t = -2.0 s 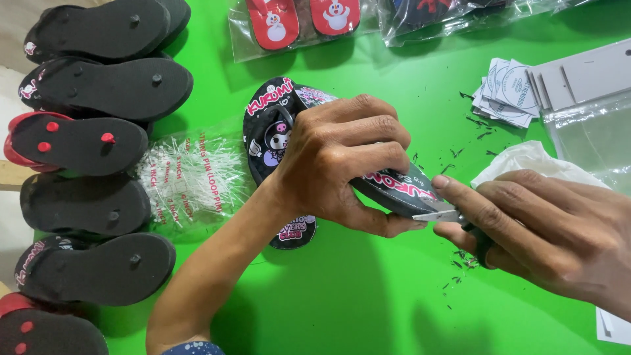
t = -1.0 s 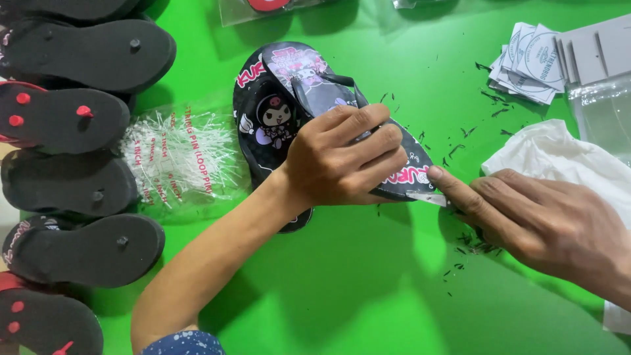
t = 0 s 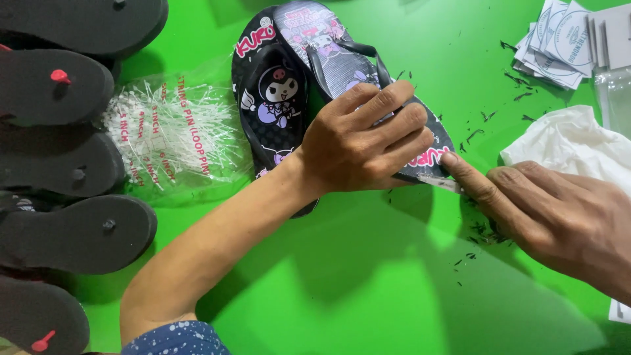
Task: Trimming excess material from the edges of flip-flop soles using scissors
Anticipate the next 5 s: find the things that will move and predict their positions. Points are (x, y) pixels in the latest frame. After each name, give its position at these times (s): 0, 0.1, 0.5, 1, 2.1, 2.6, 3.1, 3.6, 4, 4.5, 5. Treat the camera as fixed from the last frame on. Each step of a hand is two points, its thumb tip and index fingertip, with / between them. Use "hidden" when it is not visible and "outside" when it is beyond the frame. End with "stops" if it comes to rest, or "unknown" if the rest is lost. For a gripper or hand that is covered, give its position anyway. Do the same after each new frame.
black Kuromi printed flip-flop: (361, 97) (362, 97) (360, 93) (361, 91) (360, 89) (375, 89) (380, 90) (382, 90) (382, 91) (382, 86) (384, 85)
black-handled scissors: (463, 189) (462, 190) (456, 187) (444, 186) (441, 184) (462, 169) (461, 176) (458, 175) (455, 175) (467, 178) (459, 176)
left hand: (433, 139)/(413, 138) (428, 130)/(413, 137) (425, 119)/(413, 137) (427, 124)/(410, 138) (423, 123)/(408, 138) (418, 116)/(436, 96) (426, 116)/(438, 101) (436, 120)/(439, 100) (423, 113)/(439, 100) (428, 114)/(439, 97) (434, 118)/(441, 98)
right hand: (498, 184)/(452, 162) (490, 191)/(449, 162) (488, 173)/(442, 154) (470, 177)/(433, 148) (466, 176)/(430, 147) (483, 168)/(452, 132) (484, 170)/(448, 136) (480, 171)/(445, 135) (477, 167)/(442, 133) (483, 177)/(456, 137) (479, 167)/(445, 135)

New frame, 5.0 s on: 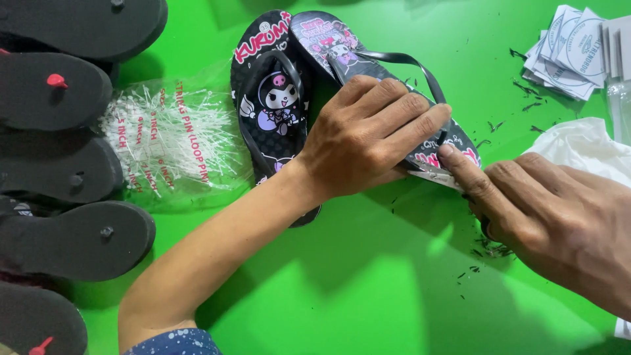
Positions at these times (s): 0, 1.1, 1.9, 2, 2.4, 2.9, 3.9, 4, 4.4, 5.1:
black Kuromi printed flip-flop: (385, 96) (386, 97) (397, 98) (406, 108) (404, 119) (397, 110) (388, 109) stops
black-handled scissors: (461, 188) (460, 187) (510, 181) (520, 181) (488, 222) (478, 206) (456, 206) stops
left hand: (436, 131)/(444, 111) (436, 127)/(445, 109) (443, 133)/(444, 116) (447, 166)/(438, 127) (449, 204)/(434, 137) (433, 217)/(441, 159) (431, 205)/(425, 163) (432, 203)/(423, 163) (428, 211)/(426, 160) (433, 204)/(426, 161)
right hand: (482, 180)/(448, 146) (490, 177)/(451, 144) (488, 196)/(489, 137) (500, 207)/(498, 149) (501, 216)/(476, 197) (496, 184)/(464, 178) (491, 161)/(439, 169) (479, 165)/(437, 167) (498, 159)/(442, 170) (475, 170)/(446, 163)

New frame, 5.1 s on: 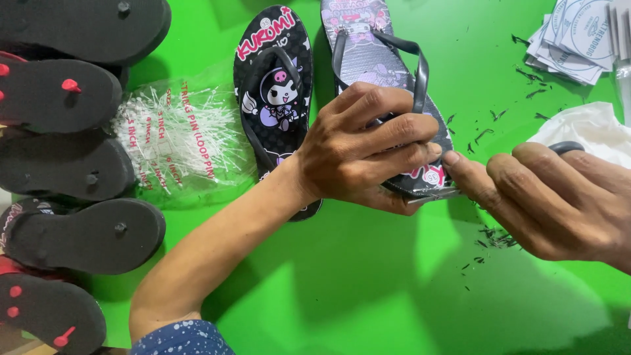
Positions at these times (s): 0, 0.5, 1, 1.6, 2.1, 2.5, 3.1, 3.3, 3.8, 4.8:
black Kuromi printed flip-flop: (385, 96) (379, 95) (379, 94) (387, 96) (387, 95) (385, 93) (389, 89) (392, 92) (365, 62) (337, 184)
black-handled scissors: (461, 192) (455, 191) (459, 189) (474, 190) (471, 192) (470, 190) (473, 187) (535, 166) (510, 135) (499, 186)
left hand: (433, 192)/(426, 149) (428, 179)/(418, 152) (436, 182)/(424, 148) (435, 189)/(427, 149) (433, 195)/(427, 150) (432, 185)/(427, 149) (438, 186)/(429, 146) (441, 166)/(433, 140) (454, 147)/(457, 128) (403, 207)/(379, 138)
right hand: (478, 158)/(448, 151) (486, 155)/(439, 158) (499, 156)/(445, 161) (499, 161)/(457, 162) (504, 160)/(453, 165) (512, 149)/(453, 162) (507, 188)/(463, 166) (492, 197)/(506, 117) (461, 180)/(462, 125) (474, 216)/(480, 154)

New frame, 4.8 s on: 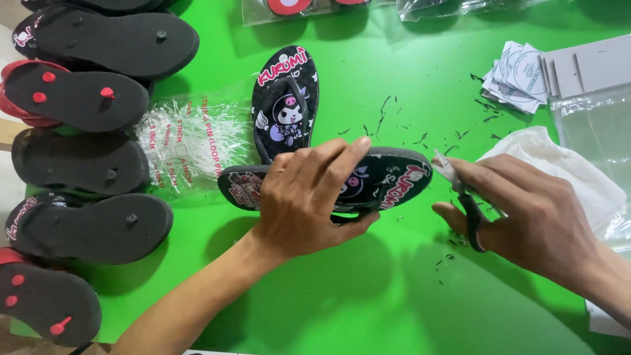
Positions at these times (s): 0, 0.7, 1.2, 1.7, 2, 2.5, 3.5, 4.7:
black-handled scissors: (461, 192) (459, 199) (455, 193) (451, 204) (459, 194) (455, 187) (453, 191) (455, 199)
left hand: (382, 205)/(361, 144) (378, 211)/(366, 155) (377, 211)/(367, 150) (380, 210)/(370, 148) (381, 211)/(369, 148) (381, 211)/(369, 148) (378, 212)/(374, 153) (375, 222)/(365, 179)
right hand: (443, 219)/(445, 165) (450, 205)/(441, 163) (456, 203)/(445, 162) (445, 214)/(442, 175) (445, 205)/(447, 164) (446, 198)/(445, 157) (447, 202)/(443, 166) (459, 215)/(441, 172)

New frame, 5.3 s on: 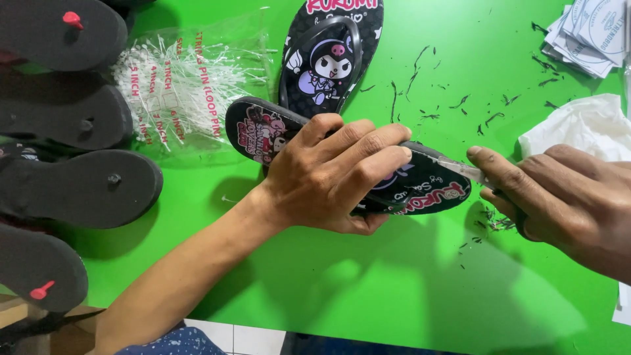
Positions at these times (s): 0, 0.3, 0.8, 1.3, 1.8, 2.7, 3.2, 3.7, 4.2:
black-handled scissors: (485, 179) (481, 179) (479, 178) (475, 173) (469, 168) (457, 174) (453, 176) (450, 173) (446, 166)
left hand: (400, 205)/(401, 154) (396, 215)/(401, 156) (393, 211)/(401, 155) (389, 218)/(399, 154) (387, 220)/(399, 155) (401, 215)/(370, 151) (398, 216)/(362, 161) stops
right hand: (493, 194)/(475, 149) (493, 193)/(471, 147) (492, 192)/(469, 147) (490, 185)/(466, 143) (483, 176)/(456, 138) (466, 196)/(446, 151) (466, 196)/(443, 150) (465, 186)/(438, 147) (476, 188)/(439, 143)

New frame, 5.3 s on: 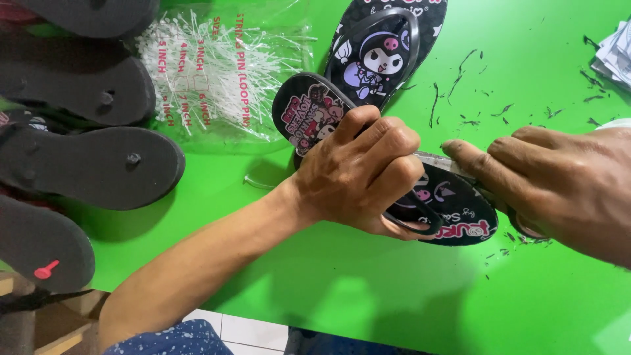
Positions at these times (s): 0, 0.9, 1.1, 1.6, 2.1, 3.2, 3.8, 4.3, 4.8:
black Kuromi printed flip-flop: (381, 168) (382, 171) (382, 169) (391, 162) (424, 105) (435, 86) (438, 89) (435, 92) (446, 84)
black-handled scissors: (465, 172) (457, 174) (462, 172) (576, 168) (618, 170) (520, 162) (514, 157) (506, 168) (559, 147)
left hand: (442, 226)/(409, 171) (441, 228)/(407, 174) (442, 228)/(407, 175) (452, 221)/(409, 173) (430, 179)/(317, 51) (458, 106)/(426, 25) (463, 105)/(442, 37) (462, 99)/(445, 28) (458, 99)/(446, 32)
right hand: (520, 207)/(456, 144) (508, 200)/(451, 142) (505, 196)/(453, 145) (517, 211)/(507, 141) (525, 197)/(567, 145) (486, 213)/(506, 118) (480, 222)/(494, 115) (476, 218)/(502, 109) (515, 210)/(528, 125)

